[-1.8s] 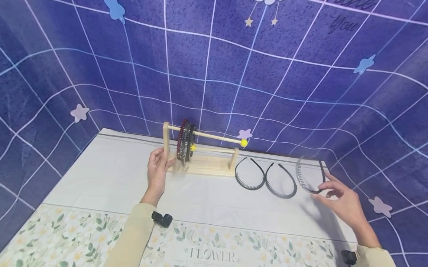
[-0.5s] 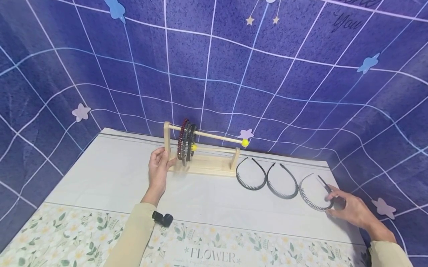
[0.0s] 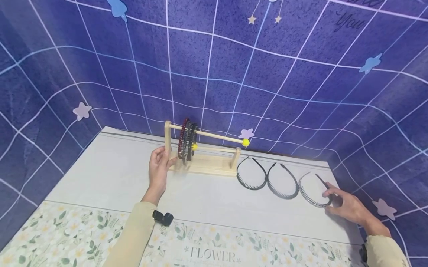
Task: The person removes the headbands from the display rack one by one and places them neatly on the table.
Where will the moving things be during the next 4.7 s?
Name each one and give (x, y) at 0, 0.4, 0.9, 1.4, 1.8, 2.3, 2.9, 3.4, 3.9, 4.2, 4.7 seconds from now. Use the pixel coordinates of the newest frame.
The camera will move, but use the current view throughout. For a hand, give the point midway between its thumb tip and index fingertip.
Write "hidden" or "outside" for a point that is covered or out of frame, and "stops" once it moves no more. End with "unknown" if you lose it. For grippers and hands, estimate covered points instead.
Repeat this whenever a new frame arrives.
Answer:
right hand: (320, 203) (322, 204) (329, 195) (319, 188) (304, 181) (285, 176) (255, 173) (231, 167) (210, 157) (200, 153) (188, 147)

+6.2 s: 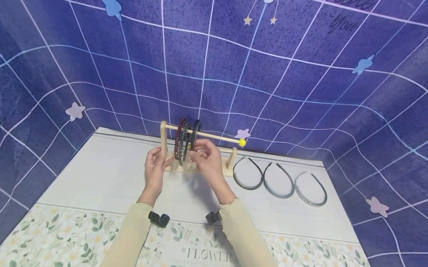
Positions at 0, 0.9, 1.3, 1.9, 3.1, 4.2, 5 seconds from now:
black toothed headband: (195, 136) (204, 128) (209, 126) (226, 124) (253, 134) (260, 163) (252, 186)
right hand: (186, 149) (195, 140) (200, 136) (216, 136) (245, 146) (261, 175) (257, 204)

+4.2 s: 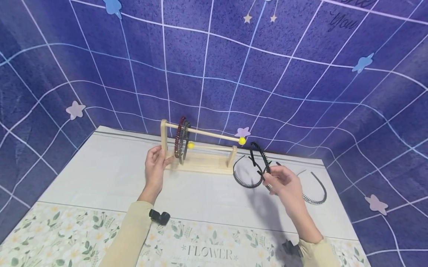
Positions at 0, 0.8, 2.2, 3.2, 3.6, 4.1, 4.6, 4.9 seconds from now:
black toothed headband: (260, 161) (252, 183) (246, 213) stops
right hand: (261, 173) (257, 202) (252, 232) (245, 215) (239, 200) (231, 180) (207, 164) (199, 158)

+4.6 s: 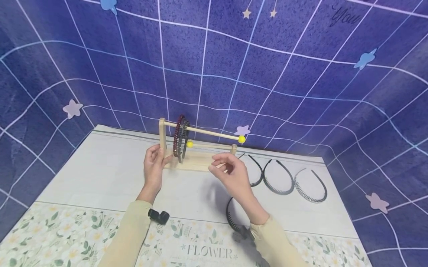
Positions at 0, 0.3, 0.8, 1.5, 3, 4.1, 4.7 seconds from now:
dark patterned toothed headband: (183, 139) (183, 139) (183, 139) (183, 137) (196, 131) (213, 121) (227, 122)
right hand: (206, 163) (198, 157) (186, 147) (176, 145) (189, 141) (204, 135) (218, 136)

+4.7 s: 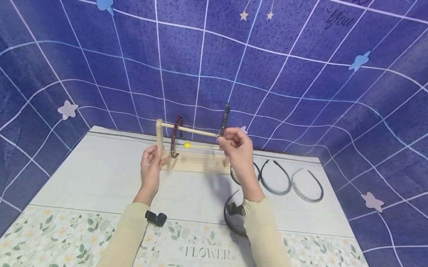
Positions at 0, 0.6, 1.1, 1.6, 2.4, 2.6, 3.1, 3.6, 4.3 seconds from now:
dark patterned toothed headband: (225, 123) (240, 124) (242, 129) (244, 139) (257, 155) (263, 161) (271, 171) (271, 190) (283, 212)
right hand: (215, 137) (231, 138) (235, 142) (245, 149) (263, 167) (268, 169) (276, 186) (276, 207) (292, 230)

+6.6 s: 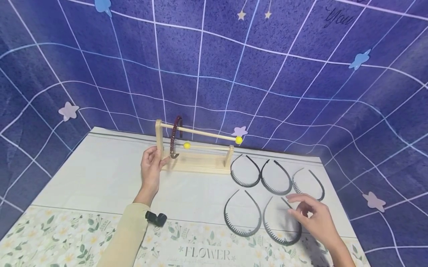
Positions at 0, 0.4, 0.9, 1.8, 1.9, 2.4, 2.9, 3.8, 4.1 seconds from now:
right hand: (284, 206) (265, 197) (239, 186) (194, 173) (192, 170) (175, 158) (167, 150) (169, 145) (172, 143)

